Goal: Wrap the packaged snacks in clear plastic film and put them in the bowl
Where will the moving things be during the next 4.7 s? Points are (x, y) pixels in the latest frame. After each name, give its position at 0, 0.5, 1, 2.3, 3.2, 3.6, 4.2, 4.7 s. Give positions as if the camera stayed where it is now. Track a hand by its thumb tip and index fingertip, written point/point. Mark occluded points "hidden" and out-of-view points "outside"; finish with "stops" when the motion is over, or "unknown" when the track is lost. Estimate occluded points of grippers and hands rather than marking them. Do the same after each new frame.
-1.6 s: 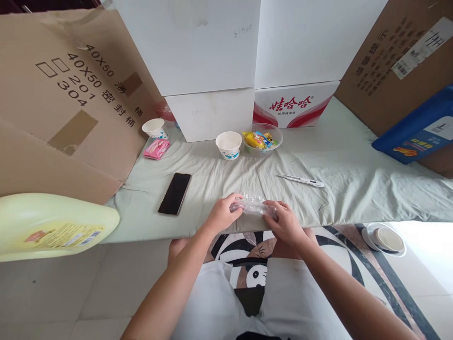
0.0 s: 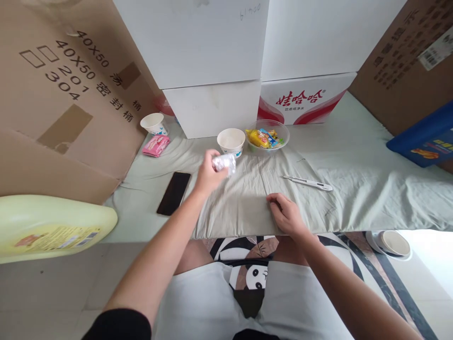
bundle of pink snack packets: (156, 145) (156, 145) (156, 145) (188, 136) (250, 179) (249, 171) (259, 174) (262, 183)
left hand: (226, 170)/(221, 159) (235, 157)/(236, 155) (232, 153)/(234, 151) (190, 151)/(185, 139) (237, 161)/(239, 169) (240, 171)/(236, 166) (253, 179)/(257, 172) (259, 188)/(261, 184)
right hand: (274, 201)/(268, 201) (273, 203)/(266, 204) (273, 203)/(266, 205) (267, 207)/(264, 207) (267, 207)/(262, 201) (267, 207)/(262, 202) (269, 206)/(264, 201) (275, 205)/(270, 201)

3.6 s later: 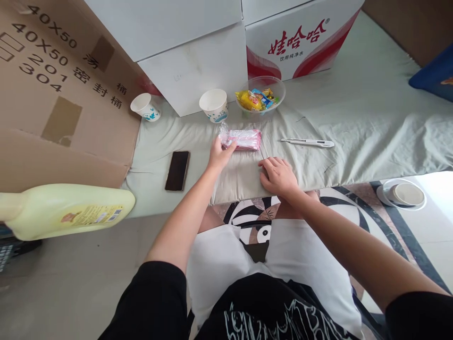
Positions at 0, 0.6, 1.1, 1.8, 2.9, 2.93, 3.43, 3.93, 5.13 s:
bundle of pink snack packets: (243, 140) (254, 142) (256, 150) (260, 152) (264, 150) (263, 150) (260, 149) (243, 145) (247, 151)
white utility knife: (310, 143) (310, 143) (310, 143) (307, 142) (311, 165) (314, 164) (296, 149) (299, 151) (299, 151)
left hand: (233, 141)/(229, 136) (248, 147)/(251, 140) (253, 155)/(256, 151) (260, 171)/(259, 154) (261, 171)/(261, 156) (261, 170)/(260, 155) (246, 158)/(243, 155) unknown
right hand: (263, 173)/(258, 169) (264, 171)/(260, 168) (270, 169)/(265, 167) (310, 150)/(314, 140) (323, 172)/(316, 164) (326, 171)/(319, 163) (283, 167)/(279, 148) (275, 169)/(270, 155) (257, 160)/(252, 159)

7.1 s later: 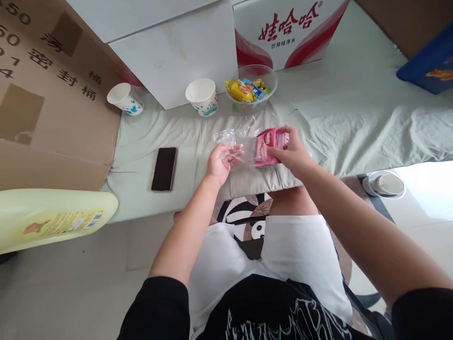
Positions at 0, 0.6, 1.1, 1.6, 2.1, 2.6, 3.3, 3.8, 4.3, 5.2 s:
bundle of pink snack packets: (270, 146) (247, 60) (246, 78) stops
clear plastic film: (237, 142) (221, 136) (219, 135) (218, 153) (211, 147) (223, 145) (219, 139) (220, 138) (224, 137) (219, 142)
left hand: (228, 147)/(228, 152) (213, 152)/(213, 161) (213, 149)/(213, 161) (218, 162)/(215, 172) (215, 172)/(215, 168) (207, 146)/(208, 152) (188, 134)/(194, 142) (192, 134)/(201, 140) (193, 137)/(206, 148) (197, 149)/(188, 143)
right hand: (267, 150)/(272, 131) (255, 72)/(254, 50) (246, 89)/(253, 79) (243, 161)/(225, 152) (244, 157)/(233, 146) (236, 153)/(234, 152) (243, 147)/(243, 147) (242, 146)/(244, 120) (223, 153)/(227, 123) (239, 159)/(231, 146)

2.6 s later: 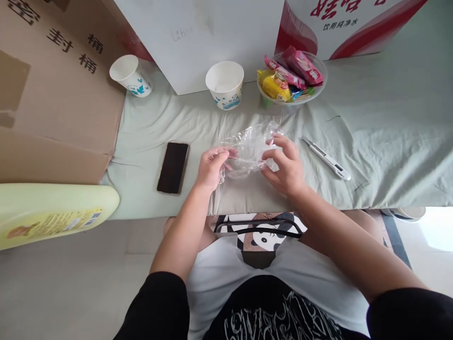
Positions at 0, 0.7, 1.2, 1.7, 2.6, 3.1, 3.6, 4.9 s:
clear plastic film: (249, 151) (243, 141) (246, 141) (254, 142) (242, 144) (244, 147) (250, 143) (251, 140)
left hand: (230, 150)/(229, 156) (207, 130)/(212, 140) (212, 132)/(222, 139) (216, 140)/(227, 151) (214, 149)/(203, 140) (230, 181)/(228, 173) (223, 176)/(219, 157) (209, 145)/(206, 142)
right hand: (263, 162)/(260, 160) (270, 155)/(271, 155) (269, 153)/(281, 123) (249, 163)/(258, 124) (263, 169)/(256, 152) (269, 167)/(267, 159) (280, 150)/(287, 132) (293, 143)/(289, 137)

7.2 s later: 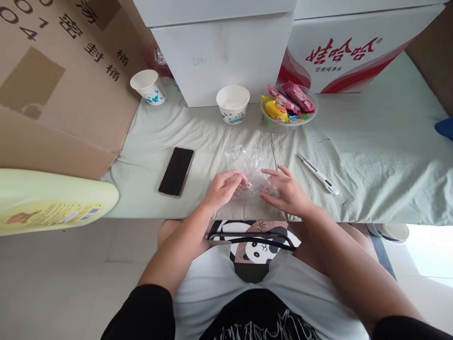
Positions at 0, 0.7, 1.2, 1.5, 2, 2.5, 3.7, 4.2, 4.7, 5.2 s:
clear plastic film: (251, 170) (258, 158) (256, 165) (256, 167) (259, 162) (256, 161) (264, 161) (252, 162) stops
left hand: (244, 174)/(248, 184) (241, 170)/(239, 160) (249, 182)/(249, 170) (249, 184)/(252, 172) (239, 177)/(248, 167) (235, 168)/(242, 162) (245, 169)/(247, 155) (233, 167)/(240, 167) (245, 188)/(251, 175) (245, 181)/(246, 176)
right hand: (263, 193)/(262, 192) (271, 172)/(270, 158) (270, 175)/(265, 176) (271, 174)/(269, 171) (279, 165)/(275, 160) (271, 174)/(262, 158) (281, 162)/(287, 144) (257, 186)/(256, 169) (275, 169)/(270, 167) (265, 176)/(262, 173)

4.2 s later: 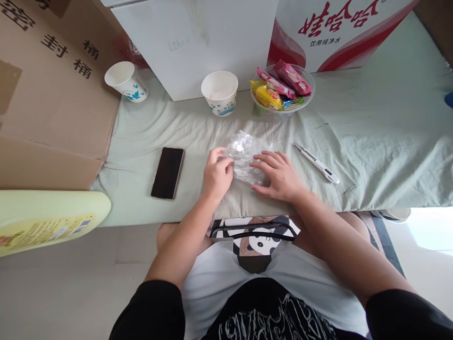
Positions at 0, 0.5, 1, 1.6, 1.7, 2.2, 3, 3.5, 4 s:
left hand: (226, 165)/(234, 164) (241, 185)/(247, 171) (240, 178)/(241, 173) (230, 165)/(230, 154) (229, 166)/(229, 153) (241, 180)/(246, 165) (236, 167)/(238, 162) (236, 168)/(235, 150) (228, 168)/(234, 159)
right hand: (254, 183)/(251, 165) (271, 163)/(266, 161) (260, 172)/(258, 169) (274, 158)/(272, 146) (267, 162)/(263, 153) (248, 187)/(244, 167) (258, 166)/(259, 147) (251, 175)/(241, 166) (249, 173)/(248, 161)

